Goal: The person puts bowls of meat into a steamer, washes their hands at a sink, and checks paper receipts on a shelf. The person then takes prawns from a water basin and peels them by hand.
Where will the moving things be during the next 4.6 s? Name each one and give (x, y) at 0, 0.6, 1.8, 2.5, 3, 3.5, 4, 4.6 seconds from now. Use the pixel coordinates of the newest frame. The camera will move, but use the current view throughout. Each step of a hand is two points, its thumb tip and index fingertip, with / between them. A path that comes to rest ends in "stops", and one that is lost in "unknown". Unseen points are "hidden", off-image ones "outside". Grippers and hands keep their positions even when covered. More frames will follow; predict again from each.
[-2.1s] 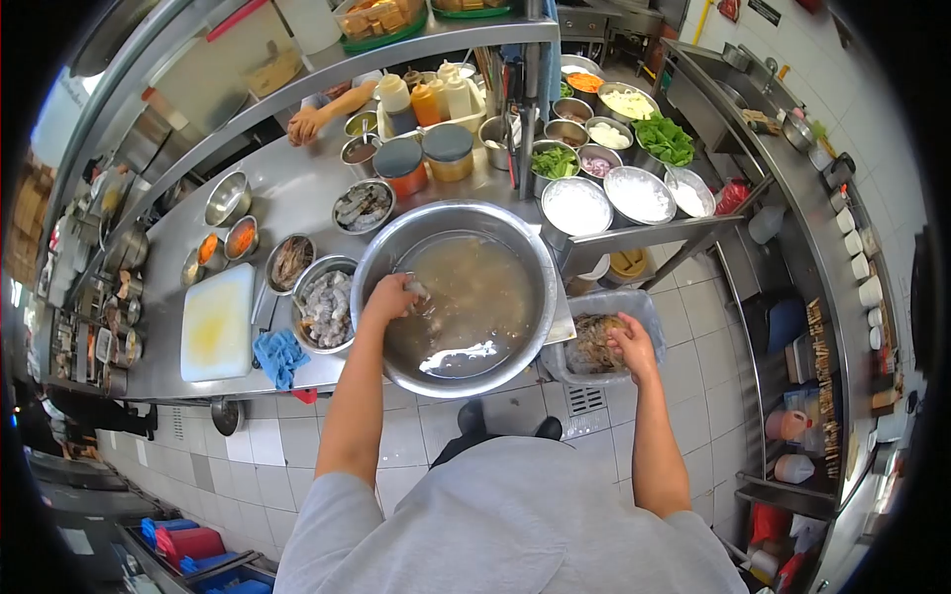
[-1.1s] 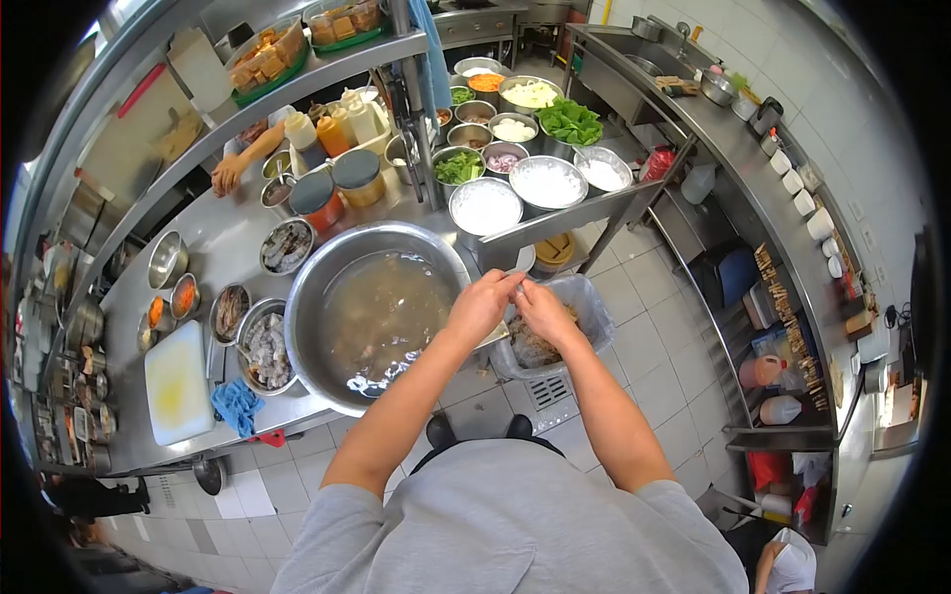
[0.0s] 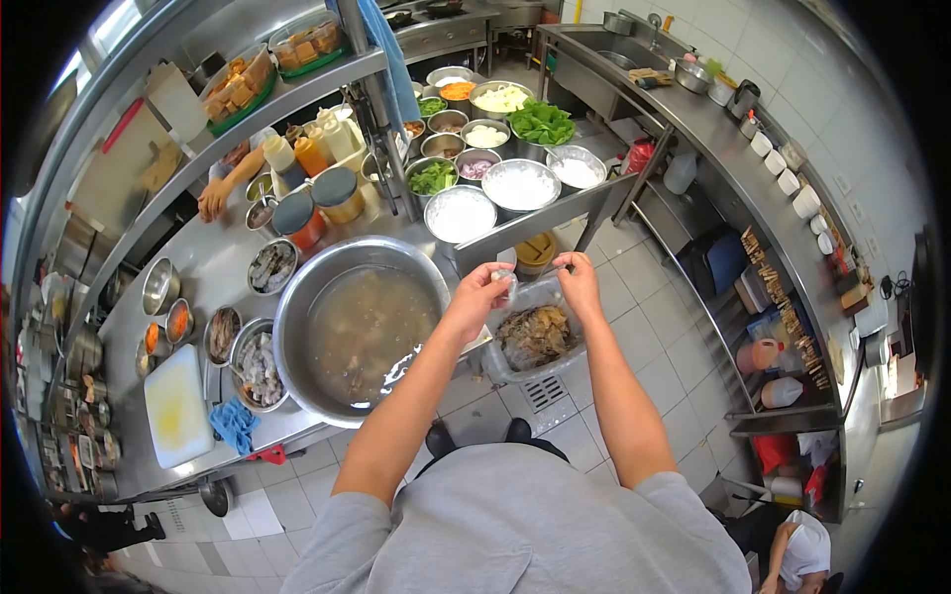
raw grey prawn: hidden hidden hidden hidden (353, 310) (456, 274) (532, 275) (535, 280)
left hand: (510, 280)/(512, 269) (512, 297)/(504, 289) (262, 346)/(254, 331) (342, 335)/(342, 324) (343, 320)/(353, 305) (452, 289)/(455, 254) (523, 285)/(526, 266) (529, 296)/(531, 281)
right hand: (559, 266)/(557, 261) (531, 283)/(532, 284) (430, 322)/(425, 313) (428, 328)/(424, 317) (386, 326)/(378, 294) (461, 284)/(460, 285) (535, 280)/(535, 280) (536, 284)/(539, 282)

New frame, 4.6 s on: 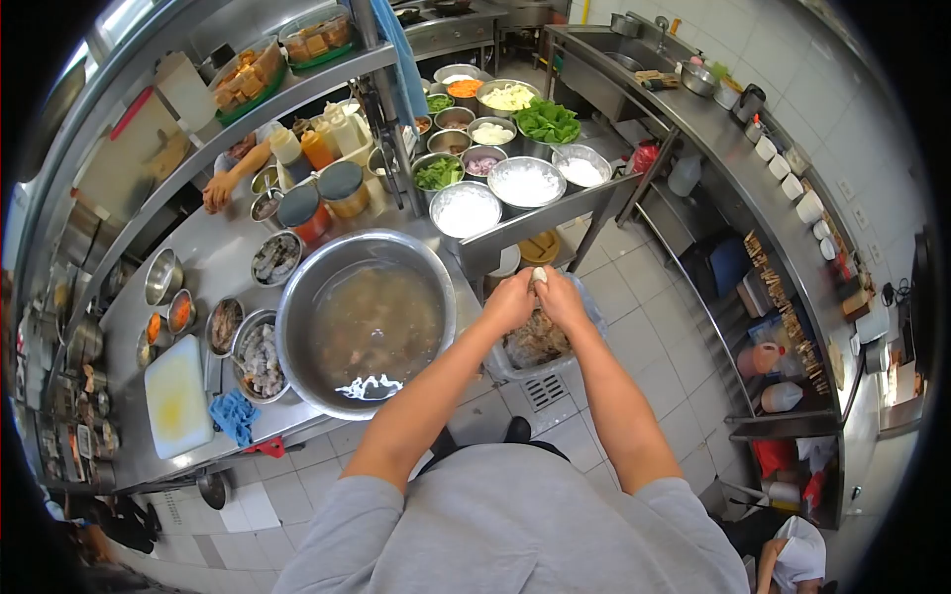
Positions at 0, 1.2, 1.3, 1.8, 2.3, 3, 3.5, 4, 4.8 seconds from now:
raw grey prawn: (539, 276) (530, 271) (522, 273) (521, 278) (524, 290) (507, 276) (474, 253) hidden hidden
left hand: (533, 291)/(535, 277) (521, 277)/(520, 264) (522, 277)/(525, 272) (515, 283)/(523, 277) (522, 296)/(515, 286) (502, 284)/(498, 273) (465, 270)/(463, 261) (251, 360)/(243, 344) (374, 374)/(372, 362)
right hand: (540, 279)/(543, 278) (534, 281)/(535, 268) (529, 290)/(530, 274) (537, 287)/(535, 283) (531, 284)/(534, 283) (522, 282)/(519, 287) (553, 287)/(553, 285) (551, 346)/(559, 336) (507, 315)/(511, 299)

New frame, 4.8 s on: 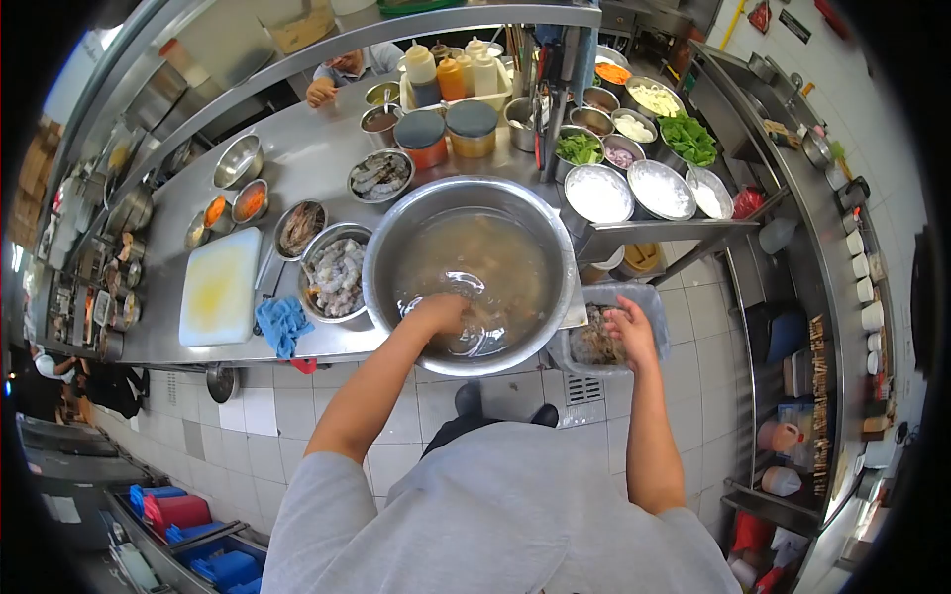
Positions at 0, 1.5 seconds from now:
left hand: (463, 328)/(462, 314) (638, 264)/(651, 244)
right hand: (613, 313)/(618, 298) (646, 268)/(645, 269)

